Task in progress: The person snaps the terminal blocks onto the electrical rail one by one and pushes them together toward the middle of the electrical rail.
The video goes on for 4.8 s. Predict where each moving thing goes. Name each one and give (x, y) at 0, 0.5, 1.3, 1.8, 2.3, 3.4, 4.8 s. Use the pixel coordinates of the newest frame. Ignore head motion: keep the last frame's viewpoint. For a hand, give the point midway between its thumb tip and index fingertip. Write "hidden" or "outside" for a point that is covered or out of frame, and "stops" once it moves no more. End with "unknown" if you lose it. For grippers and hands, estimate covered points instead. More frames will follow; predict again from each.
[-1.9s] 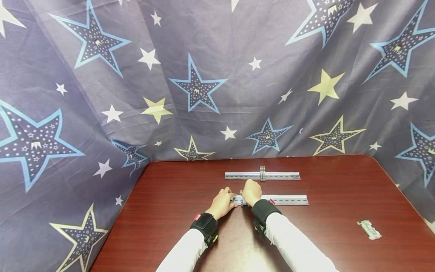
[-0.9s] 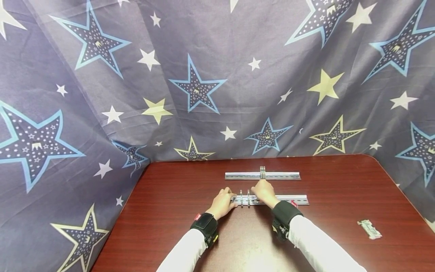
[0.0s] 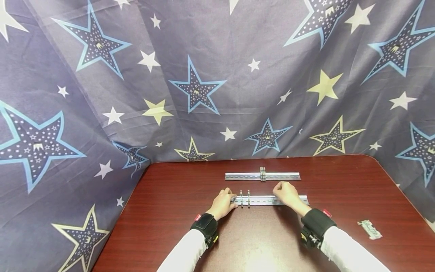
grey terminal block: (370, 230) (370, 230) (370, 230) (367, 227) (363, 224) (363, 226) (343, 217)
right hand: (267, 191) (283, 194) (317, 205) (336, 213) (348, 223) (352, 225) (336, 212)

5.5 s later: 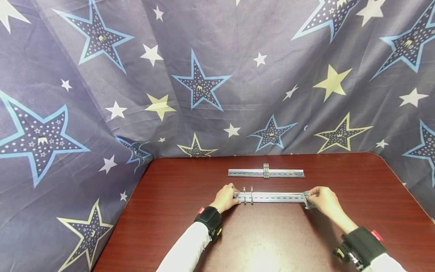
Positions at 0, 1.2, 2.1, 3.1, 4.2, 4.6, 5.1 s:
grey terminal block: (308, 199) (271, 196) (264, 196) stops
right hand: (300, 196) (265, 192) (257, 193) (255, 191) (254, 188) (258, 189) (270, 186)

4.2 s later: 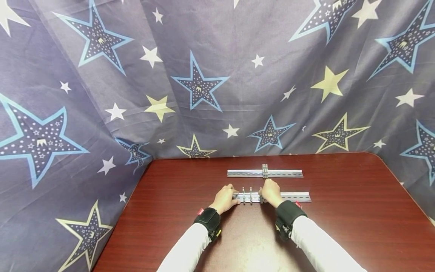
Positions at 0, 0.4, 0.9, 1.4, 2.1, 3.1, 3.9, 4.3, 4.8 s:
left hand: (231, 197) (231, 197) (231, 197) (231, 197) (231, 197) (233, 188) (253, 188) (255, 191) (256, 192)
right hand: (253, 189) (257, 189) (268, 186) (280, 188) (288, 193) stops

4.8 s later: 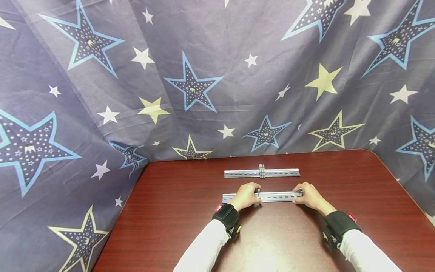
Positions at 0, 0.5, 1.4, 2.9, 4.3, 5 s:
grey terminal block: (248, 196) (248, 196) (248, 196) (248, 196) (249, 197) (257, 196)
grey terminal block: (259, 196) (265, 197) (268, 196) stops
left hand: (253, 193) (257, 193) (262, 193) (243, 191) (242, 194) (250, 193)

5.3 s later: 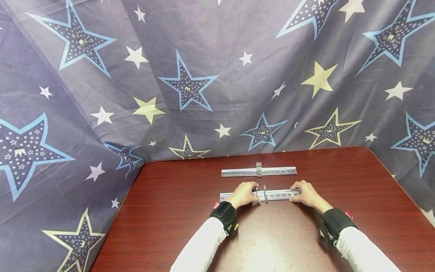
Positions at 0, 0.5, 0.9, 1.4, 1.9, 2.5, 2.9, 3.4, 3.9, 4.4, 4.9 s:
grey terminal block: (237, 192) (237, 192) (237, 192) (237, 192) (237, 192) (237, 192) (237, 192) (237, 192) (238, 195) (240, 195) (246, 195)
left hand: (250, 192) (253, 192) (254, 192) (256, 192) (257, 191) (245, 188) (237, 187) (233, 191) (231, 193) (234, 193) (239, 193)

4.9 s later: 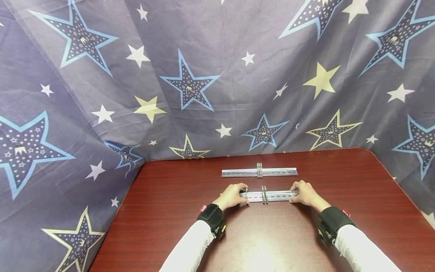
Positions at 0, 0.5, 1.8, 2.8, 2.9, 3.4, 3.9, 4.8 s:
grey terminal block: (247, 196) (247, 196) (259, 195) stops
left hand: (239, 194) (240, 194) (252, 194) (254, 193) (252, 193) (236, 197) (228, 199) (226, 194)

